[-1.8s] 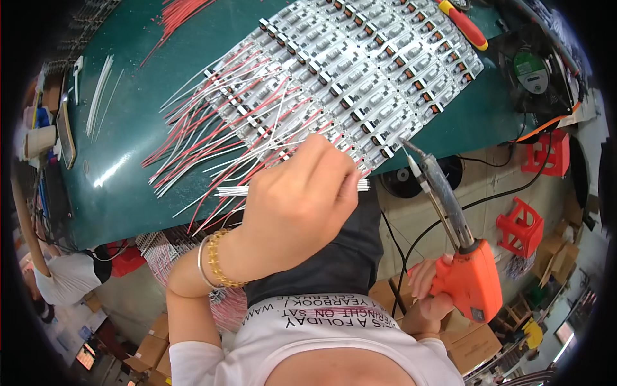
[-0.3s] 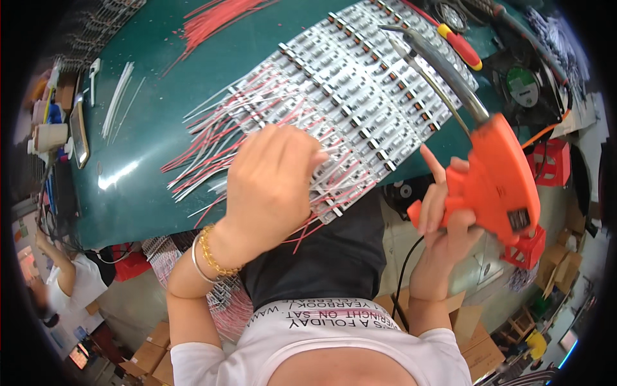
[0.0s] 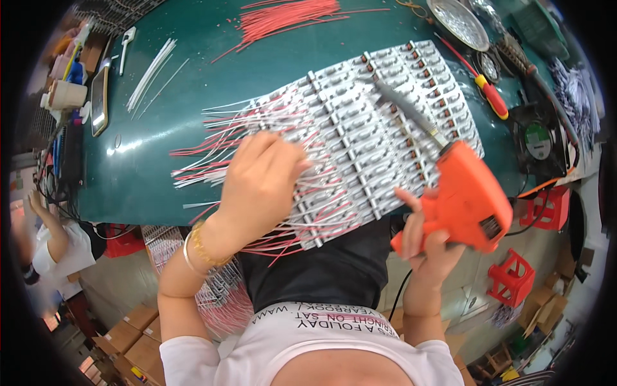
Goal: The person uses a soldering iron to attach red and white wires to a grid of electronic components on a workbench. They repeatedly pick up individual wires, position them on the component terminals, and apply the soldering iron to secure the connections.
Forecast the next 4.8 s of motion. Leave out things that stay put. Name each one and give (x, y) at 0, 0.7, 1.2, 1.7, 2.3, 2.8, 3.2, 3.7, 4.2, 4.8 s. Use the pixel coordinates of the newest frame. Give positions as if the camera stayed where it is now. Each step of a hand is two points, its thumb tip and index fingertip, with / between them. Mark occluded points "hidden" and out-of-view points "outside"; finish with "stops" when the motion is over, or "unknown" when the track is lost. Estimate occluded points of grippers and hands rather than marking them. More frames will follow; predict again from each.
orange soldering gun: (461, 174) (468, 148) (444, 156) (461, 168) (447, 162) (449, 174) (456, 175) (448, 183) (450, 186) (457, 207)
white circuit board panel: (364, 140) (335, 142) (347, 145) stops
bunch of white wires: (258, 166) (266, 97) (267, 103) (267, 101) (274, 97) (274, 98) (268, 102) (276, 112) (278, 112) (283, 107)
left hand: (300, 161)/(296, 158) (322, 74)/(307, 80) (324, 76)/(309, 82) (320, 71)/(305, 76) (322, 88)/(315, 85) (323, 89)/(314, 87) (320, 82)/(310, 81) (325, 99)/(319, 100) (325, 100)/(319, 100) (331, 107)/(328, 106)
right hand: (441, 227)/(423, 184) (443, 208)/(444, 165) (411, 215)/(429, 190) (425, 233)/(441, 187) (434, 226)/(430, 184) (411, 236)/(433, 198) (431, 235)/(437, 192) (413, 243)/(437, 199) (423, 244)/(430, 198) (440, 257)/(435, 218)

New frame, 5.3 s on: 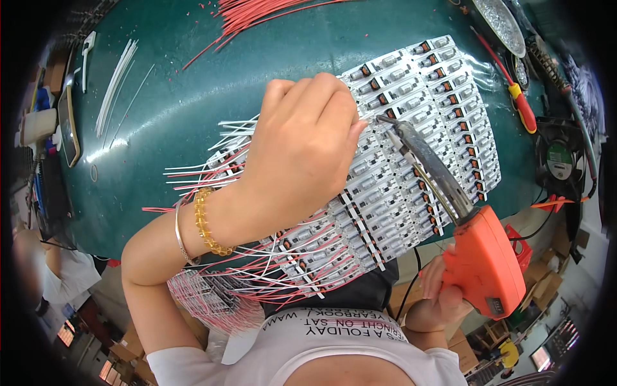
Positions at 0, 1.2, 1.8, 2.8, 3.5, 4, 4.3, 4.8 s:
orange soldering gun: (479, 234) (488, 253) (467, 242) (472, 241) (476, 247) (480, 257) (468, 253) (469, 256)
bunch of white wires: (287, 129) (295, 134) (297, 130) (297, 134) (296, 135) (300, 148) (305, 150) (304, 150)
left hand: (352, 124)/(346, 127) (356, 133)/(352, 137) (356, 139)/(355, 141) (355, 133)/(352, 135) (359, 134)/(354, 135) (359, 150)/(356, 152) (365, 150)/(359, 159) (365, 149)/(357, 160)
right hand: (447, 296)/(454, 238) (454, 312)/(460, 243) (434, 296)/(439, 252) (449, 296)/(445, 238) (449, 307)/(451, 238) (448, 312)/(452, 246) (443, 305)/(441, 247) (438, 308)/(444, 249)

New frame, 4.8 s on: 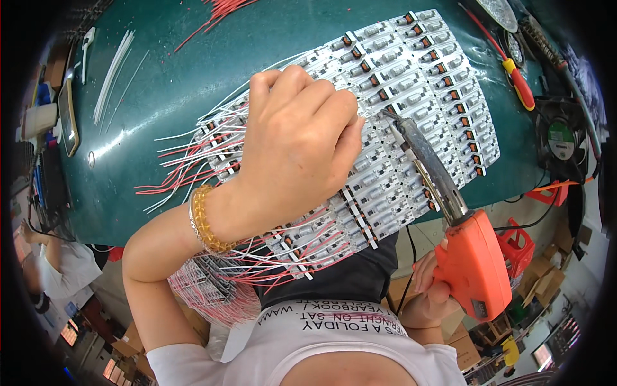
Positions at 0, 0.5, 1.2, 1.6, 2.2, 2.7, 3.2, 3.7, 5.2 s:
orange soldering gun: (469, 237) (477, 248) (469, 245) (468, 249) (457, 252) (481, 254) (496, 236) (497, 238) (463, 263)
bunch of white wires: (287, 122) (294, 136) (296, 134) (298, 135) (298, 141) (295, 140) hidden hidden hidden
bunch of white wires: hidden hidden hidden hidden hidden hidden (126, 55) (124, 63) (310, 175)
left hand: (351, 120)/(341, 129) (356, 140)/(352, 139) (355, 136)/(351, 135) (352, 138)/(348, 135) (355, 148)/(354, 143) (362, 146)/(357, 140) (132, 80)/(124, 55) (122, 62)/(119, 63) (362, 163)/(361, 165)
right hand: (438, 293)/(443, 231) (447, 305)/(448, 234) (437, 296)/(444, 242) (444, 304)/(441, 237) (418, 291)/(426, 274) (450, 307)/(460, 244) (466, 281)/(485, 237) (461, 276)/(484, 237) (437, 315)/(437, 255)

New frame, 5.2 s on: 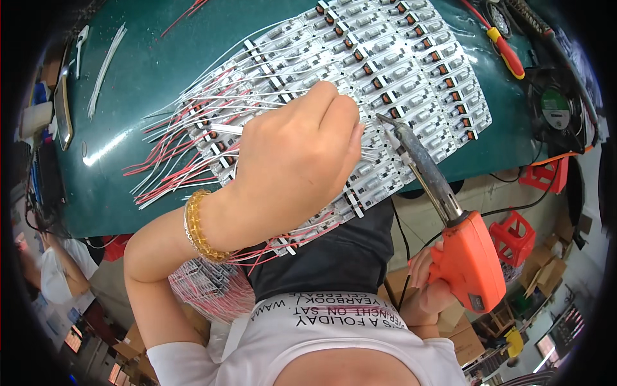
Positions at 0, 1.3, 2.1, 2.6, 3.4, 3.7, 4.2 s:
orange soldering gun: (463, 237) (468, 253) (475, 269) (468, 263) (465, 262) (465, 266) (453, 266)
bunch of white wires: (289, 141) (297, 149) (300, 149) (305, 164) (310, 166) (315, 183) (315, 181)
left hand: (345, 128)/(342, 127) (355, 140)/(356, 139) (357, 137)/(355, 136) (362, 153)/(359, 147) (361, 152)/(363, 150) (367, 168)/(370, 166) (367, 162)/(371, 163)
right hand: (438, 295)/(435, 230) (438, 309)/(440, 240) (433, 316)/(454, 252) (437, 319)/(439, 255) (429, 320)/(437, 256) (434, 319)/(437, 258) (424, 303)/(415, 291)

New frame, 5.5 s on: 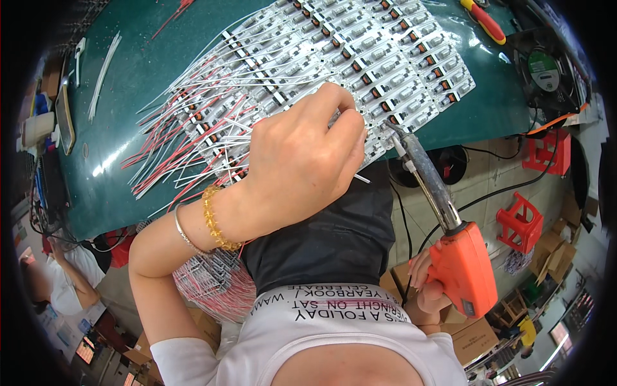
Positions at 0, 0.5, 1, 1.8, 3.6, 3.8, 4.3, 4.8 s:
orange soldering gun: (460, 245) (481, 247) (497, 253) (454, 255) hidden (592, 170) (533, 139) (509, 134)
bunch of white wires: (297, 154) (295, 165) (284, 146) (303, 160) hidden hidden hidden hidden
bunch of red wires: hidden hidden hidden hidden outside outside outside (195, 19)
left hand: (350, 131)/(348, 131) (345, 167)/(327, 159) (341, 139)/(327, 141) (357, 148)/(355, 153) outside outside outside outside
right hand: (427, 296)/(432, 250) (448, 298)/(455, 229) (457, 305)/(470, 233) (426, 288)/(414, 287) unknown

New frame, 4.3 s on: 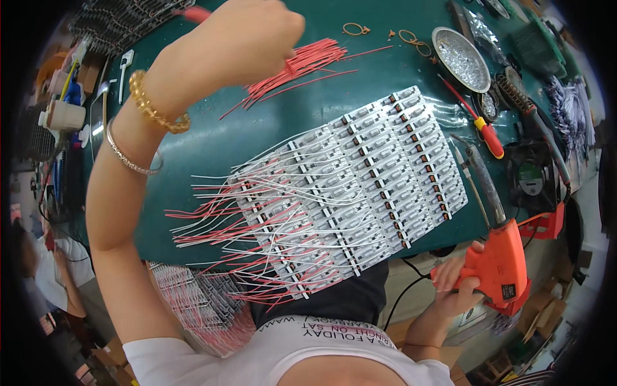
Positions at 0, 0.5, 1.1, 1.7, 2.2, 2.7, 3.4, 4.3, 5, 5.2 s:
orange soldering gun: (501, 245) (481, 245) (440, 212) (440, 222) (454, 233) (441, 230) (452, 239) (448, 252) (444, 252) (440, 253)
bunch of red wires: (241, 41) (264, 115) (283, 151) (283, 151) (282, 149) (283, 149) (291, 154) (289, 156) (295, 166) (294, 166)
left hand: (278, 54)/(265, 51) (310, 108)/(298, 104) (321, 137)/(311, 134) (319, 136)/(311, 136) (317, 144)/(311, 142) (321, 142)/(313, 141) (326, 149)/(319, 144) (325, 154)/(318, 152) (332, 163)/(327, 162) (333, 162)/(328, 162)
right hand: (475, 285)/(475, 234) (458, 292)/(452, 239) (422, 273)/(421, 230) (410, 273)/(422, 237) (426, 288)/(433, 238) (410, 284)/(423, 248) (427, 293)/(431, 243) (408, 295)/(424, 261) (427, 301)/(422, 261) (414, 297)/(420, 264)

